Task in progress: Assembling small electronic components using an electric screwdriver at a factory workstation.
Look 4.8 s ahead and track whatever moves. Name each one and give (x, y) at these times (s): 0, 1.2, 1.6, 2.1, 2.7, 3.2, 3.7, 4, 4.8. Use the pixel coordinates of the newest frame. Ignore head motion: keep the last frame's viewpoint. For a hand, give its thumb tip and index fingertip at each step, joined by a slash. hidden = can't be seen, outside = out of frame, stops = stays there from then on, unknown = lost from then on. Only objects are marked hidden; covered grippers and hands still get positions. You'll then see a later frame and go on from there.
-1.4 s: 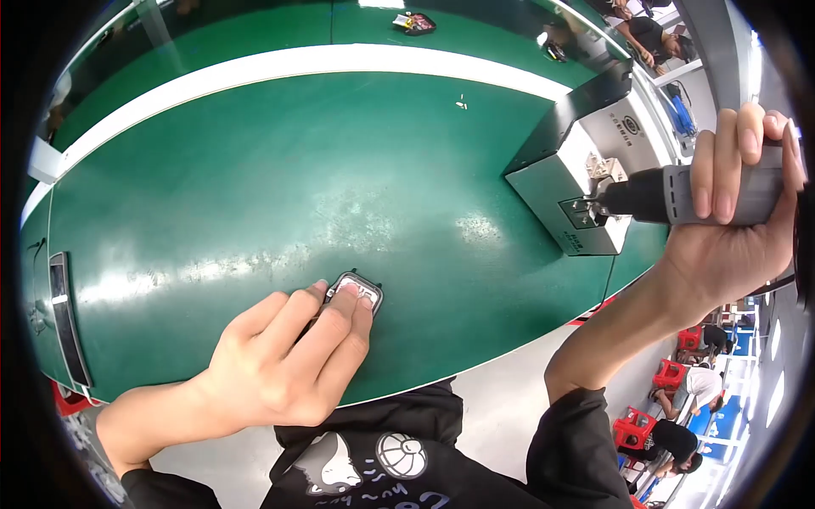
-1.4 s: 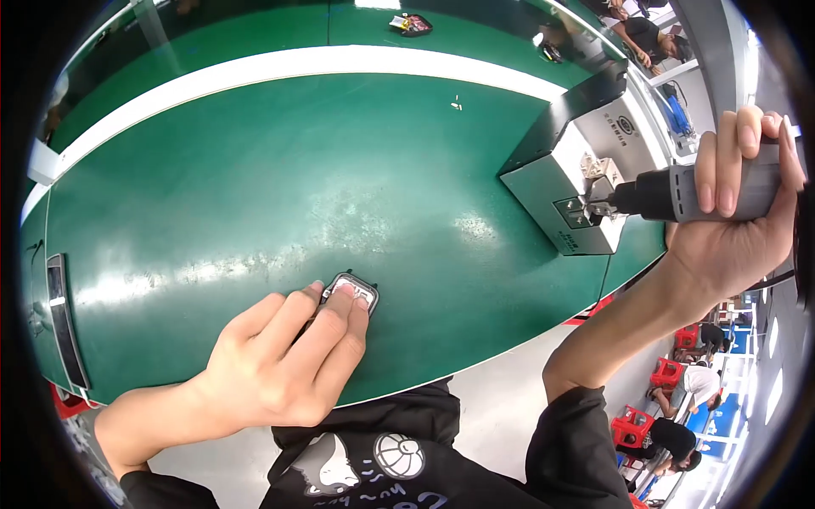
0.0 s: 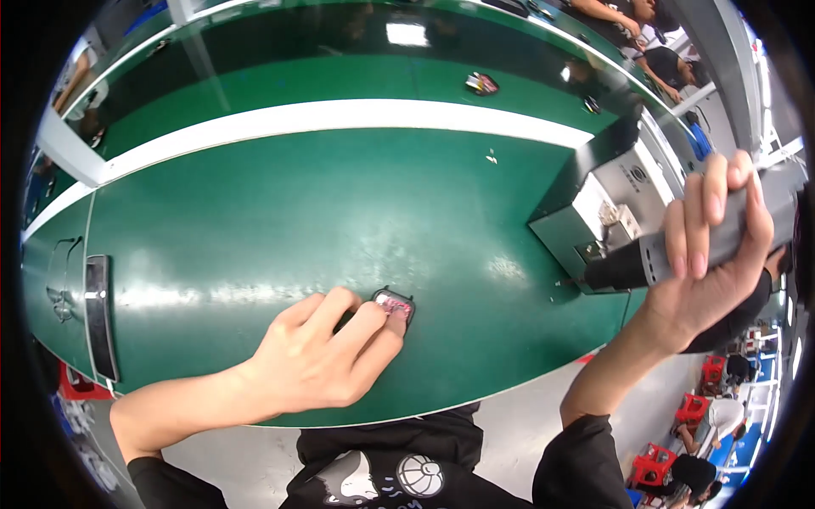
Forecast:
gray electric screwdriver: (688, 248) (448, 422) (509, 433) (552, 421) (493, 379) (451, 374) (444, 371) (446, 372) (443, 362)
black watch case with red circuit board: (390, 313) (419, 40) stops
left hand: (367, 320)/(381, 313) (504, 304)/(533, 294) (517, 309)/(533, 300) (649, 149)/(658, 144) (564, 124)/(569, 115) (480, 184)/(492, 179) (477, 192)/(492, 188) (479, 199)/(493, 193) (575, 101)/(586, 90)
right hand: (758, 195)/(733, 182) (412, 500)/(420, 478) (456, 507)/(483, 489) (474, 500)/(503, 490) (423, 425)/(451, 430) (408, 415)/(425, 414) (413, 425)/(423, 416) (416, 429)/(427, 419) (408, 425)/(420, 411)

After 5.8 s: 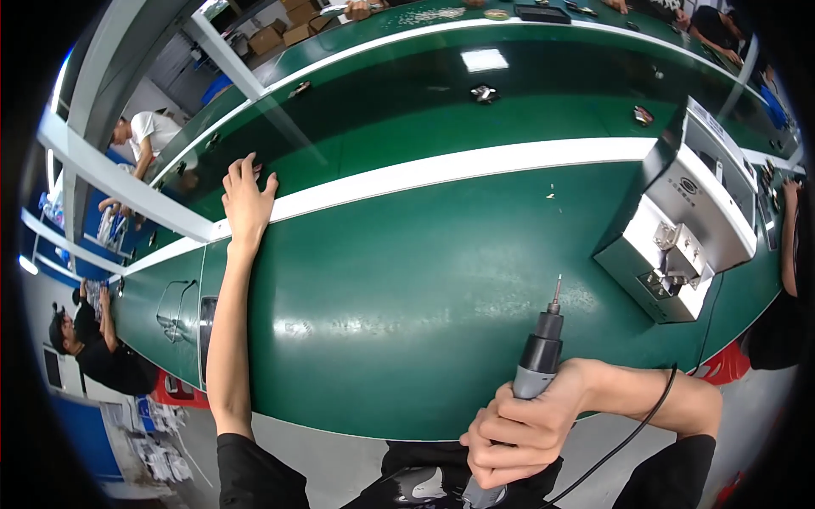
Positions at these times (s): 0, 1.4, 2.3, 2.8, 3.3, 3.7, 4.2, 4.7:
gray electric screwdriver: (526, 394) hidden (594, 304) (577, 312) (569, 313) (557, 314) (547, 318) (538, 320)
black watch case with red circuit board: (256, 171) (475, 331) (487, 322) stops
left hand: (271, 178)/(251, 154) (497, 341)/(494, 314) (471, 333)/(481, 333) (466, 335)/(483, 328) (473, 336)/(482, 332) (469, 345)/(475, 334) (465, 344)/(475, 339) (469, 354)/(477, 338)

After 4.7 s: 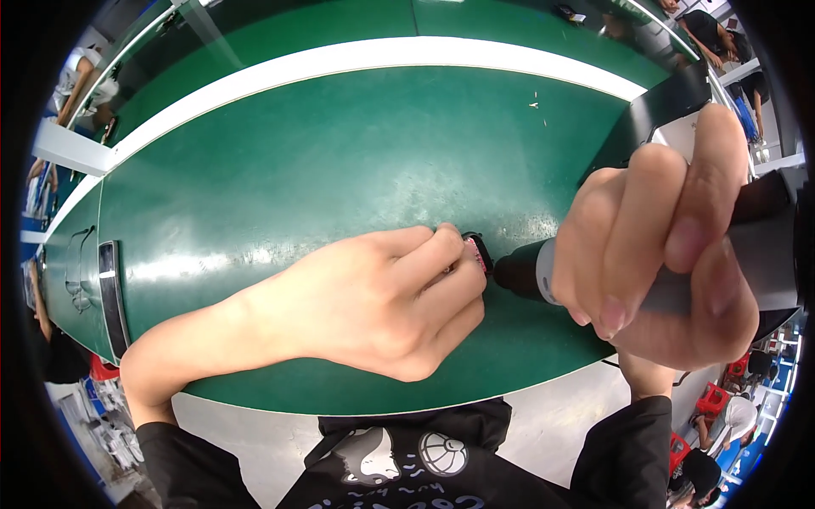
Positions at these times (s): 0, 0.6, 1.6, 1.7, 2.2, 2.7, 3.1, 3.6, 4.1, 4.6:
gray electric screwdriver: (630, 267) (706, 235) (671, 247) (685, 256) (593, 317) (544, 313) (538, 314) (662, 335) (800, 230) (796, 213)
black watch case with red circuit board: (472, 255) (471, 257) (457, 241) (463, 242) (461, 256) (431, 87) (354, 1) stops
black watch case with red circuit board: (110, 127) (110, 127) (110, 127) (110, 127) (110, 127) (110, 127) (110, 127) (139, 88) (389, 215) (398, 226)
left hand: (426, 297)/(439, 276) (437, 275)/(442, 273) (435, 291)/(436, 281) (436, 289)/(439, 278) (439, 287)/(445, 268) (406, 142)/(429, 120) (223, 50)/(213, 24) (171, 86)/(160, 79) (380, 245)/(383, 213) (363, 255)/(401, 217)
right hand: (695, 262)/(668, 209) (693, 223)/(673, 180) (658, 271)/(651, 199) (673, 286)/(662, 208) (524, 357)/(575, 339) (488, 331)/(523, 332) (485, 323)/(523, 326) (610, 407)/(660, 370) unknown

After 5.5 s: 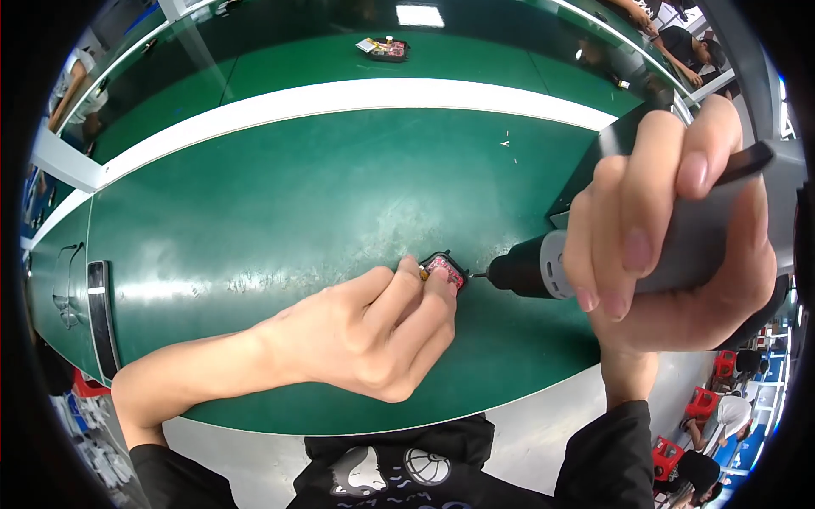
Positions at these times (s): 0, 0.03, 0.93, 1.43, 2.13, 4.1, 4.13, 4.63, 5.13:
gray electric screwdriver: (643, 242) (646, 243) (627, 230) (620, 229) (626, 233) (466, 199) (459, 200) (443, 204) (443, 204)
black watch case with red circuit board: (442, 274) (446, 272) (460, 264) (461, 263) (465, 263) (411, 24) stops
left hand: (408, 296)/(425, 287) (410, 295)/(428, 285) (426, 293)/(447, 278) (427, 293)/(451, 278) (426, 299)/(451, 279) unknown
right hand: (785, 204)/(716, 172) (783, 208)/(714, 176) (738, 209)/(672, 194) (724, 196)/(658, 186) (743, 192)/(692, 174) (503, 319)/(513, 245) (493, 314)/(500, 245) (475, 303)/(475, 248) (477, 314)/(484, 268)

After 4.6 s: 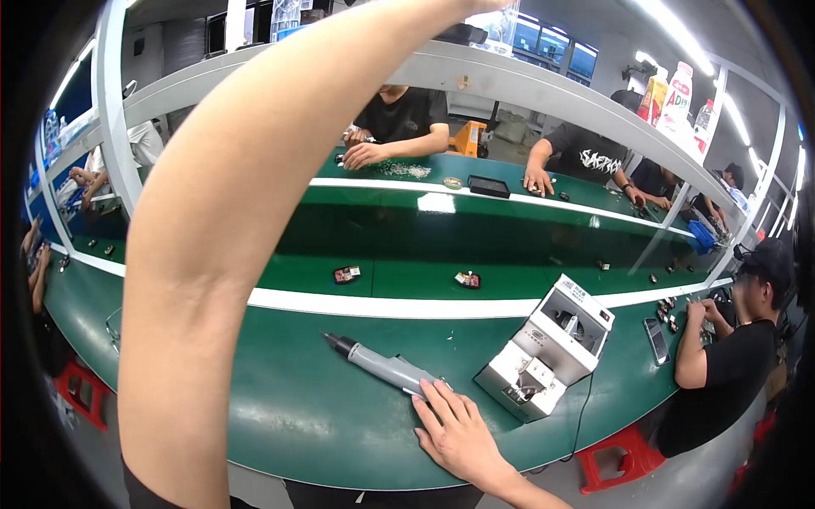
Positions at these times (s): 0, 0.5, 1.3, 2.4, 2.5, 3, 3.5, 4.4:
clear plastic bottle: (497, 28) (526, 20) (375, 436) (219, 479) (217, 476) outside (378, 483) (547, 42)
white bottle cap: hidden hidden (451, 432) (436, 445) (431, 445) (428, 500) (466, 465) hidden
left hand: outside outside (331, 446)/(343, 394) (229, 470)/(190, 422) (223, 464)/(186, 424) outside/(346, 464) outside/(354, 435) (456, 48)/outside
right hand: (418, 432)/(417, 399) (415, 435)/(420, 409) (445, 476)/(472, 416) (429, 467)/(409, 440) (426, 466)/(405, 439) outside/(398, 504) (452, 483)/(449, 442) outside/(594, 16)

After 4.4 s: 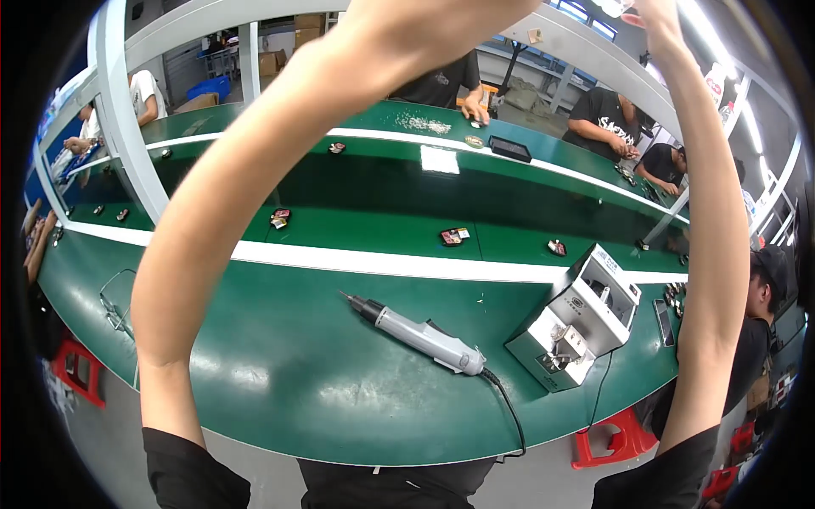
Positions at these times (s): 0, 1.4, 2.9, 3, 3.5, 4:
gray electric screwdriver: (422, 337) (469, 379) (632, 330) (623, 319) (617, 314) (582, 335)
black watch case with red circuit board: (280, 219) (363, 350) (328, 352) (331, 354) (356, 376) (389, 380)
left hand: outside (358, 367)/(364, 326) (328, 370)/(353, 344) (331, 372)/(354, 350) (369, 392)/(388, 366) (380, 390)/(401, 372)
right hand: outside (490, 414)/(512, 375) (704, 319)/(681, 310) (688, 302)/(668, 296) (641, 273)/(621, 271) (623, 286)/(592, 283)

